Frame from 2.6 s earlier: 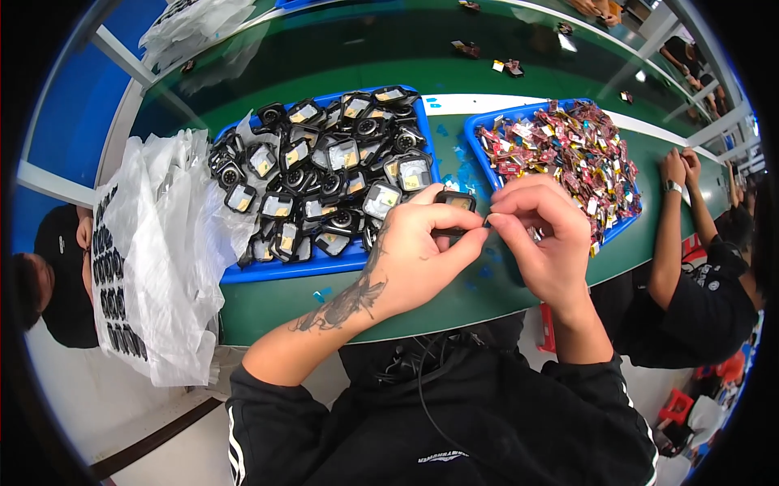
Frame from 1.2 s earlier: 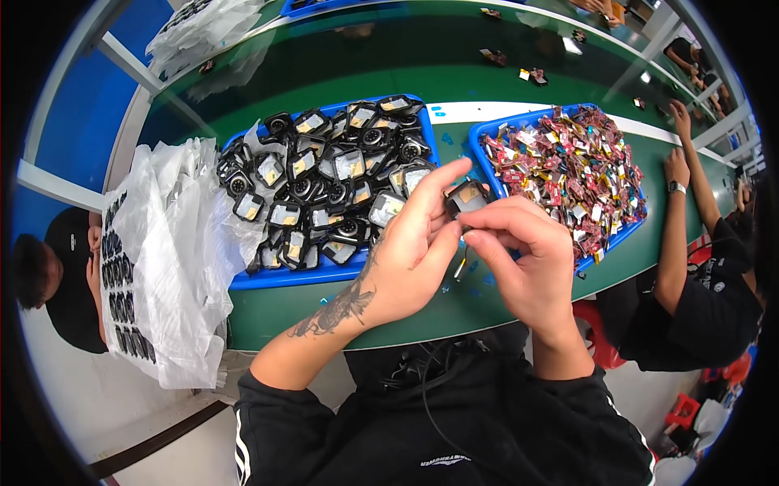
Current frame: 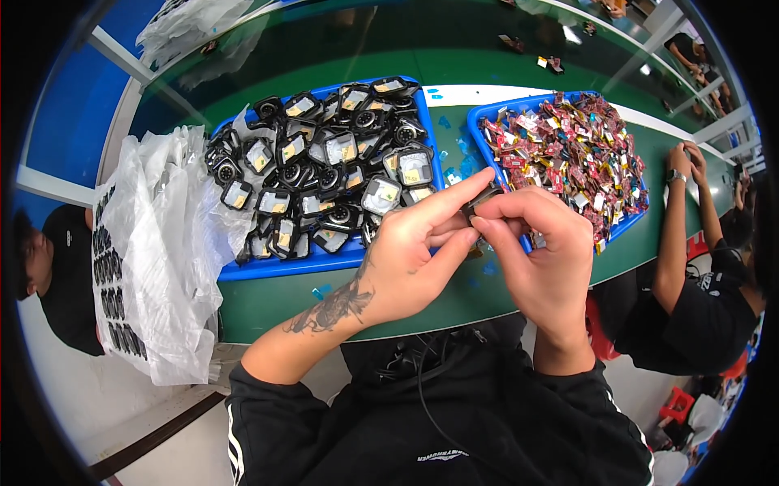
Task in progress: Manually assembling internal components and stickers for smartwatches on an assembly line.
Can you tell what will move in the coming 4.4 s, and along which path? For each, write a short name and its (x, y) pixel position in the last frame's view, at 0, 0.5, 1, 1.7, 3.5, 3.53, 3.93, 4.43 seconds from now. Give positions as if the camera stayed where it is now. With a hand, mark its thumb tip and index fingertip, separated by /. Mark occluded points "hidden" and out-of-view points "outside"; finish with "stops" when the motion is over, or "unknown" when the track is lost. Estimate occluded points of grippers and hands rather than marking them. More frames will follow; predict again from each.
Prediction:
black smartwatch case: (483, 202) (498, 215) (463, 172) (464, 225) (459, 62) (460, 59) (462, 47) (462, 47)
red circuit board with battery: (478, 238) (482, 241) (476, 222) (516, 234) (453, 59) (453, 55) (454, 40) (454, 40)
black smartwatch case: hidden hidden hidden hidden hidden hidden (401, 150) (410, 168)
left hand: (469, 238)/(482, 178) (464, 234)/(487, 178) (447, 215)/(477, 193) (468, 246)/(475, 234) (341, 144)/(333, 134) (338, 137)/(330, 127) (404, 148)/(406, 138) (424, 173)/(414, 137)
right hand: (488, 219)/(490, 211) (482, 220)/(523, 207) (491, 227)/(492, 205) (507, 230)/(512, 230) (461, 65)/(469, 51) (466, 60)/(474, 48) (524, 140)/(529, 134) (536, 132)/(537, 125)

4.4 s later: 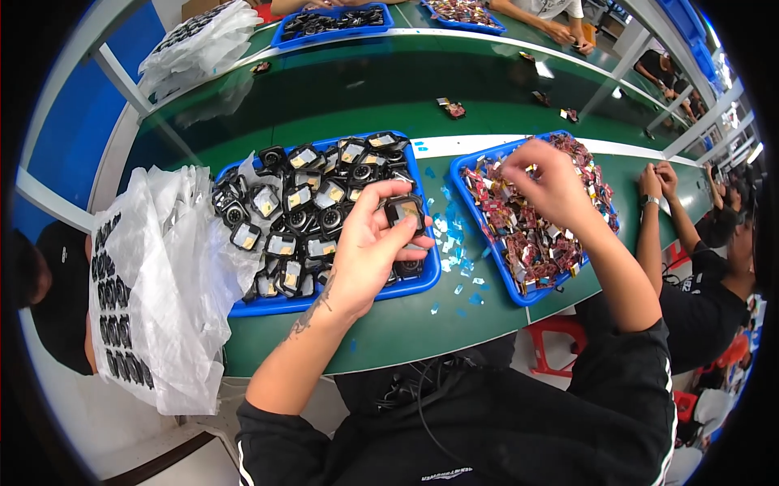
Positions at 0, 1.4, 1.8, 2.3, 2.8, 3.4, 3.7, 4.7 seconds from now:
black smartwatch case: (405, 214) (425, 260) (441, 278) (436, 275) (438, 269) (439, 291) (437, 290) (418, 271)
red circuit board with battery: (527, 171) (471, 243) (476, 269) (480, 276) (481, 272) (475, 278) (477, 280) (459, 260)
left hand: (418, 218)/(407, 187) (459, 259)/(456, 251) (469, 282)/(469, 265) (461, 282)/(467, 267) (452, 280)/(464, 265) (474, 285)/(474, 277) (472, 288)/(472, 285) (456, 261)/(454, 254)
right hand: (511, 175)/(512, 169) (500, 235)/(495, 229) (482, 268)/(488, 256) (486, 265)/(482, 268) (485, 253)/(478, 263) (486, 272)/(483, 262) (500, 263)/(492, 263) (489, 243)/(482, 226)

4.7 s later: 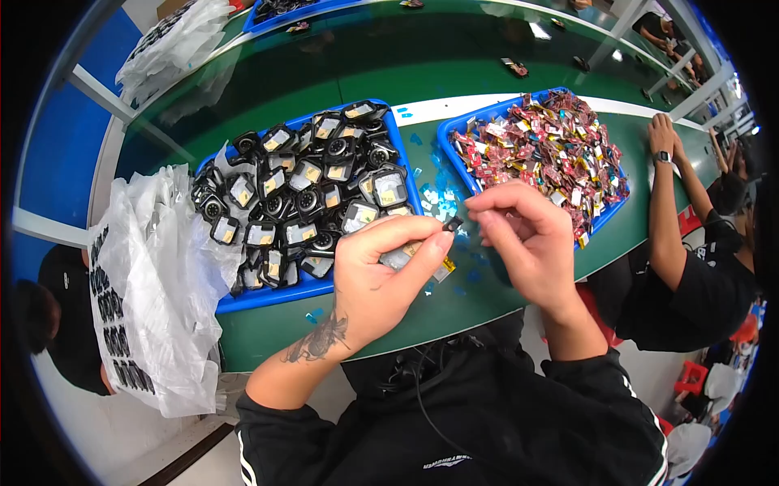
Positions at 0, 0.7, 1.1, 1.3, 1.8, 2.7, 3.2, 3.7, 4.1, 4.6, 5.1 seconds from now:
black smartwatch case: (400, 255) (429, 212) (448, 206) (451, 208) (450, 211) (438, 217) (449, 225) (442, 211) (449, 209) (449, 217) (448, 221)
red circuit board with battery: (447, 241) (443, 239) (448, 244) (450, 246) (451, 250) (463, 225) (470, 251) (464, 234) (465, 236) (457, 236) (445, 236)
left hand: (442, 242)/(441, 233) (424, 228)/(415, 167) (435, 237)/(445, 192) (435, 240)/(443, 195) (439, 243)/(444, 199) (420, 229)/(438, 181) (446, 260)/(457, 243) (451, 263)/(462, 209) (443, 257)/(461, 203) (441, 250)/(459, 200) (447, 252)/(453, 196)
right hand: (482, 218)/(472, 199) (458, 233)/(448, 214) (456, 230)/(458, 220) (457, 229)/(457, 219) (458, 232)/(457, 224) (475, 239)/(479, 213) (485, 250)/(490, 239) (476, 234)/(491, 201) (482, 229)/(500, 208) (471, 235)/(502, 236) (464, 238)/(494, 232)

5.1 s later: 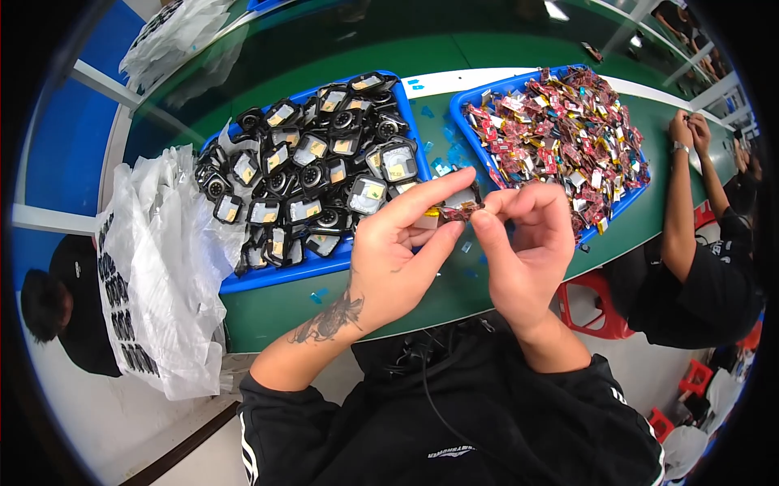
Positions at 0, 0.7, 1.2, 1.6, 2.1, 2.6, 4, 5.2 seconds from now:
black smartwatch case: (460, 198) (470, 199) (472, 200) (456, 200) (447, 87) (434, 33) stops
red circuit board with battery: (456, 214) (464, 220) (468, 216) (451, 215) (449, 99) (430, 33) stops
black smartwatch case: hidden hidden hidden hidden hidden hidden (420, 186) (430, 201)
red circuit board with battery: hidden hidden hidden hidden hidden hidden (574, 162) (454, 215)
left hand: (459, 231)/(466, 171) (464, 234)/(461, 168) (459, 231)/(459, 175) (461, 224)/(457, 173) (370, 175)/(358, 123) (314, 159)/(309, 156) (442, 209)/(454, 172) (462, 228)/(463, 219)
right hand: (477, 216)/(509, 211) (485, 220)/(513, 217) (480, 218)/(504, 179) (476, 221)/(494, 169) (476, 103)/(470, 58) (452, 36)/(459, 25) (579, 151)/(583, 145) (503, 219)/(500, 202)

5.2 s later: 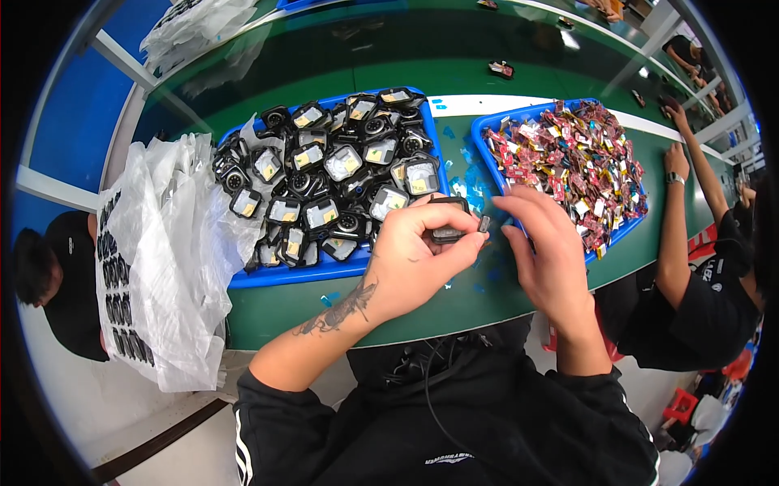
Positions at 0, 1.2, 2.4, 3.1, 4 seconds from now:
black smartwatch case: (448, 216) (477, 210) (475, 195) (485, 218) (483, 206)
red circuit board with battery: (469, 231) (479, 244) (485, 229) (497, 247) (489, 229)
left hand: (475, 243)/(477, 235) (470, 244)/(482, 189) (459, 219)/(452, 153) (468, 252)/(489, 227) (474, 245)/(489, 209)
right hand: (512, 237)/(512, 222) (482, 230)/(484, 218) (492, 244)/(500, 215) (508, 257)/(510, 238) (494, 238)/(510, 221)

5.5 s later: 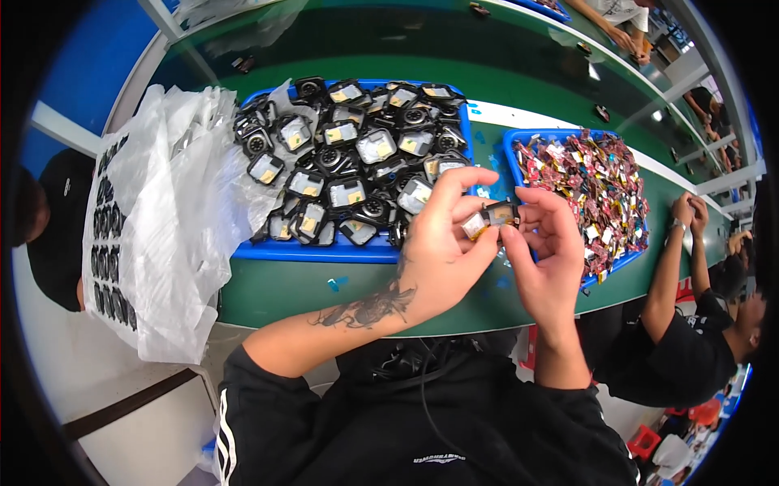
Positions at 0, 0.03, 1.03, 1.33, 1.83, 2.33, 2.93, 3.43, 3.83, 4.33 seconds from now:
black smartwatch case: (500, 215) (497, 215) (520, 73) stops
red circuit board with battery: (486, 222) (482, 222) (515, 69) stops
black smartwatch case: hidden hidden (424, 146) (456, 180) (482, 223) (470, 214) (475, 235) (465, 216) (475, 230) (462, 228)
red circuit board with battery: hidden hidden (535, 162) (555, 154) (541, 237) (527, 241) (521, 253) (508, 233) (514, 255) (506, 253)
left hand: (495, 233)/(487, 175) (496, 233)/(489, 170) (430, 132)/(428, 121) (465, 181)/(472, 155) (504, 253)/(522, 226) (502, 249)/(514, 225) (500, 279)/(509, 259) (499, 245)/(501, 230) (500, 263)/(501, 250) (494, 244)/(496, 233)
right hand: (507, 228)/(522, 190) (507, 227)/(520, 188) (546, 161)/(551, 158) (561, 156)/(563, 157) (560, 230)/(548, 222) (540, 246)/(540, 233) (533, 257)/(533, 242) (533, 237)/(534, 216) (530, 247)/(531, 250) (531, 221)/(531, 211)

